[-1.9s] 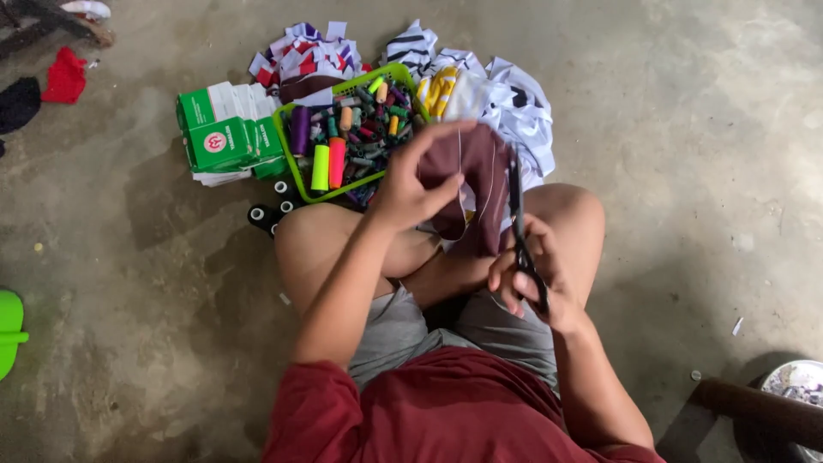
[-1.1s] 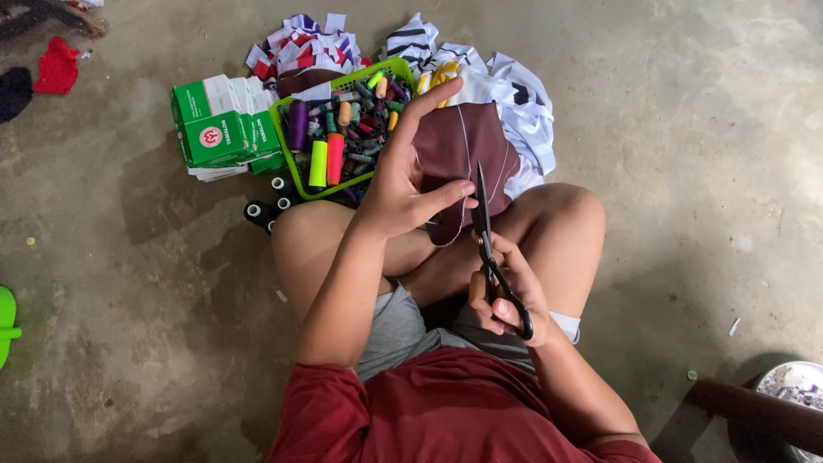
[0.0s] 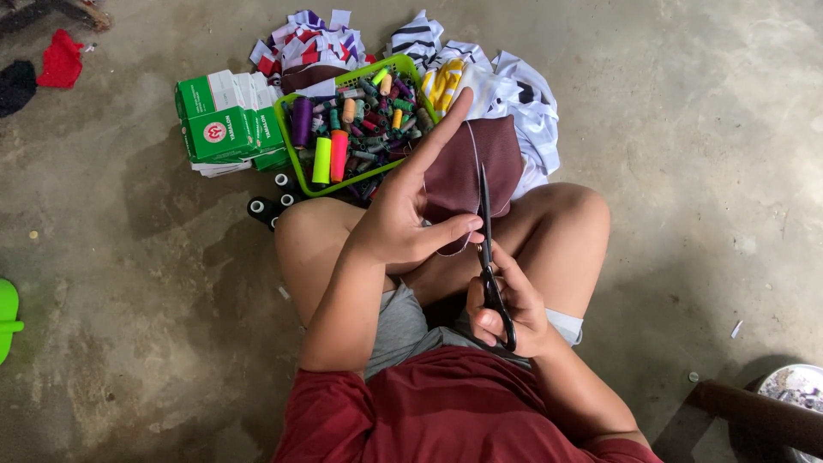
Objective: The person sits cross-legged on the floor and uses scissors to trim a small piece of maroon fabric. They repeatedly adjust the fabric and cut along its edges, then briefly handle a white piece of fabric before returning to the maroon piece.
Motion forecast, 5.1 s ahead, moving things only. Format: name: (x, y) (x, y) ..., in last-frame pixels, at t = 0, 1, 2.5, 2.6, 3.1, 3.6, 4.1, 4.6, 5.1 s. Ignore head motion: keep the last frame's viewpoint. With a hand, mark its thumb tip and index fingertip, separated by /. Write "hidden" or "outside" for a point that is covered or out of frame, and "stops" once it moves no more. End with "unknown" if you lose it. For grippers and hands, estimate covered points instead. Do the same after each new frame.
black scissors: (487, 260) (506, 256) (521, 249) (510, 255) (494, 261) (492, 262) stops
maroon fabric piece with white backing: (471, 175) (456, 186) (461, 143) (468, 142) (471, 168) (474, 182) (473, 183) stops
left hand: (480, 217)/(465, 99) (454, 170)/(445, 100) (478, 144)/(483, 69) (482, 148)/(484, 66) (482, 189)/(487, 105) (485, 214)/(492, 124) (484, 218)/(488, 121) (482, 222)/(488, 129) (482, 231)/(487, 134)
right hand: (483, 316)/(482, 238) (457, 291)/(498, 237) (527, 298)/(496, 234) (518, 307)/(485, 242) (489, 316)/(469, 244) (479, 317)/(467, 247) (474, 316)/(466, 247) (467, 311)/(464, 252) (464, 310)/(467, 257)

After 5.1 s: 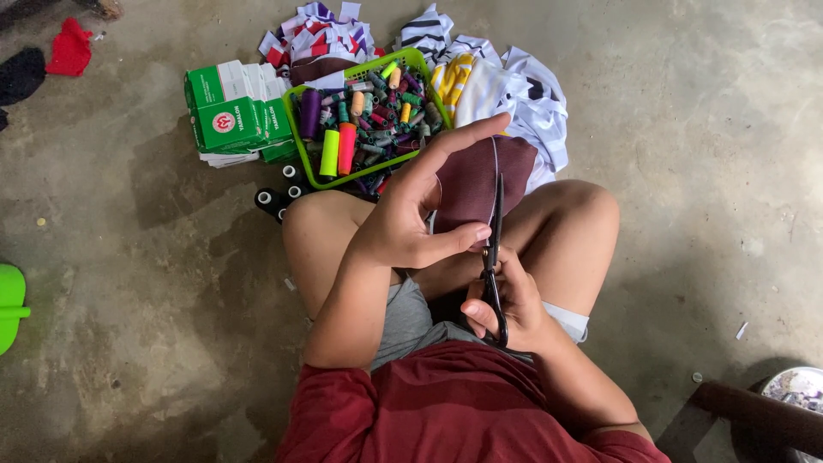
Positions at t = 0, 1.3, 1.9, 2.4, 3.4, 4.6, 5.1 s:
black scissors: (492, 261) (484, 265) (484, 264) (492, 265) (484, 265) (504, 249) (495, 223)
maroon fabric piece with white backing: (481, 183) (449, 182) (467, 192) (480, 193) (475, 199) (448, 215) (458, 251)
left hand: (488, 226)/(496, 127) (462, 193)/(478, 149) (474, 228)/(484, 124) (482, 229)/(494, 129) (475, 236)/(486, 140) (444, 224)/(448, 159) (436, 238)/(451, 223)
right hand: (467, 305)/(471, 252) (477, 318)/(463, 259) (469, 315)/(465, 252) (474, 313)/(469, 256) (463, 307)/(462, 260) (468, 272)/(501, 239) (479, 257)/(490, 213)

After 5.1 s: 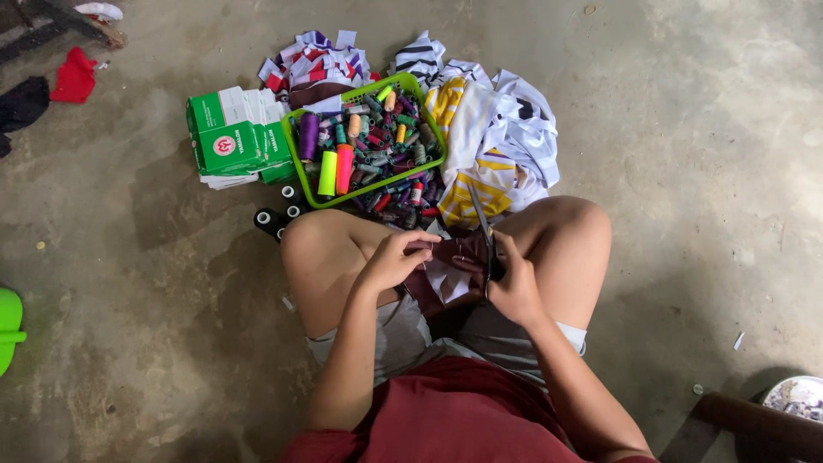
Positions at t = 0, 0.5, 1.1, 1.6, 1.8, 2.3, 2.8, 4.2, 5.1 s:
black scissors: (487, 239) (511, 231) (374, 222) (500, 229) (599, 166) (506, 227) (564, 209) (484, 286) (484, 290)
maroon fabric piece with white backing: (453, 268) (454, 264) (369, 235) (445, 257) (465, 189) (457, 260) (475, 208) (472, 207) (479, 215)
left hand: (430, 256)/(445, 240) (420, 255)/(434, 236) (330, 220)/(334, 197) (412, 230)/(434, 221) (448, 218)/(457, 193) (455, 262)/(467, 234) (475, 205)/(479, 163) (471, 219)/(474, 141) (479, 250)/(485, 172)
right hand: (473, 273)/(483, 230) (485, 274)/(503, 217) (384, 256)/(369, 220) (493, 250)/(494, 207) (532, 204)/(585, 155) (500, 267)/(499, 232) (529, 239)/(563, 201) (473, 342)/(461, 274) (469, 347)/(461, 270)

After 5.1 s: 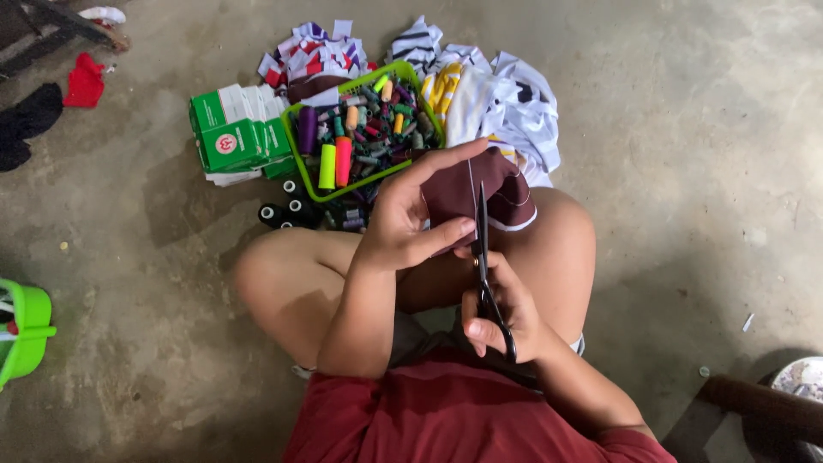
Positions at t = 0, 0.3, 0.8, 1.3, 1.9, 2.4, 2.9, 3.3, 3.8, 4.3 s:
black scissors: (484, 270) (487, 275) (484, 285) (484, 286) (483, 285) (482, 290) (481, 289) (497, 216) (525, 222) (553, 210)
maroon fabric piece with white backing: (473, 192) (476, 198) (467, 207) (465, 212) (463, 216) (462, 226) (447, 212) (469, 250) (464, 238) (468, 237)
left hand: (475, 228)/(478, 148) (479, 238)/(474, 144) (473, 246)/(466, 141) (468, 253)/(468, 151) (464, 262)/(468, 163) (461, 270)/(467, 174) (448, 223)/(446, 161) (469, 269)/(478, 228) (455, 203)/(460, 176) (450, 233)/(463, 203)
right hand: (468, 327)/(460, 250) (472, 331)/(466, 256) (464, 339)/(463, 264) (461, 331)/(461, 262) (458, 326)/(462, 269) (454, 331)/(463, 280) (453, 324)/(468, 275) (487, 247)/(497, 200) (482, 216)/(510, 180) (508, 248)/(540, 190)

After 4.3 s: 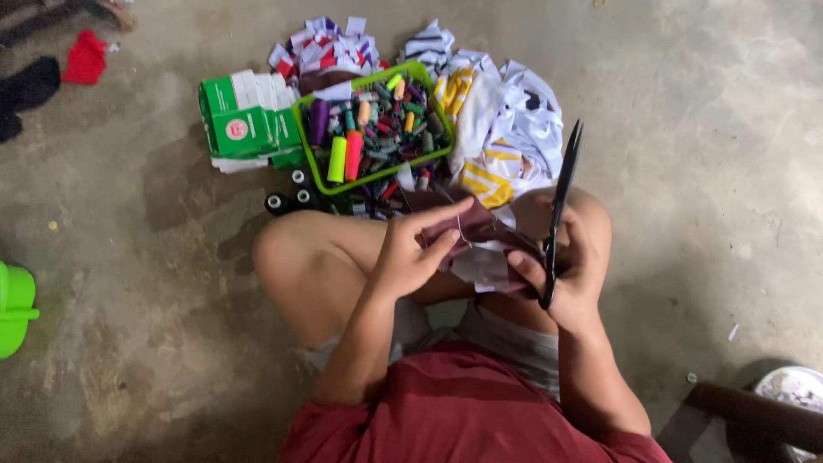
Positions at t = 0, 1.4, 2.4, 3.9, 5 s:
black scissors: (557, 216) (550, 225) (535, 242) (513, 262) (504, 262)
maroon fabric piece with white backing: (473, 239) (470, 226) (471, 225) (480, 166) (491, 187)
left hand: (456, 234)/(470, 205) (471, 227)/(486, 198) (461, 209)/(482, 164) (474, 174)/(482, 102) (484, 213)/(509, 126)
right hand: (512, 251)/(545, 197) (513, 243)/(542, 205) (504, 277)/(517, 231) (526, 321)/(501, 236) (521, 326)/(487, 237)

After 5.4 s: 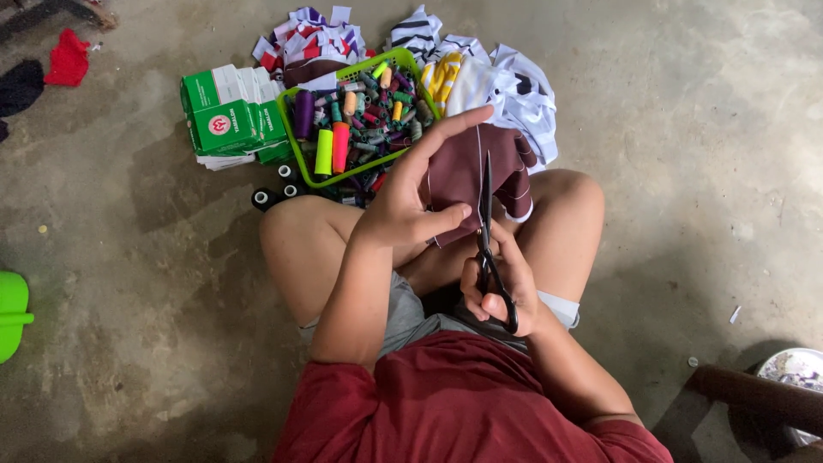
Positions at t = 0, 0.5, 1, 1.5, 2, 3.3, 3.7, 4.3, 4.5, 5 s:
left hand: (471, 211)/(486, 112) (475, 225)/(484, 117) (475, 230)/(486, 121) (473, 228)/(485, 123) (472, 232)/(485, 124) (483, 205)/(489, 130) (482, 198)/(496, 137) (483, 224)/(488, 120) (479, 222)/(474, 113) (474, 223)/(474, 124)
right hand: (491, 306)/(477, 217) (484, 308)/(479, 219) (485, 310)/(482, 221) (479, 309)/(482, 225) (479, 305)/(483, 226) (481, 310)/(481, 227) (480, 311)/(482, 225) (479, 317)/(478, 231) stops

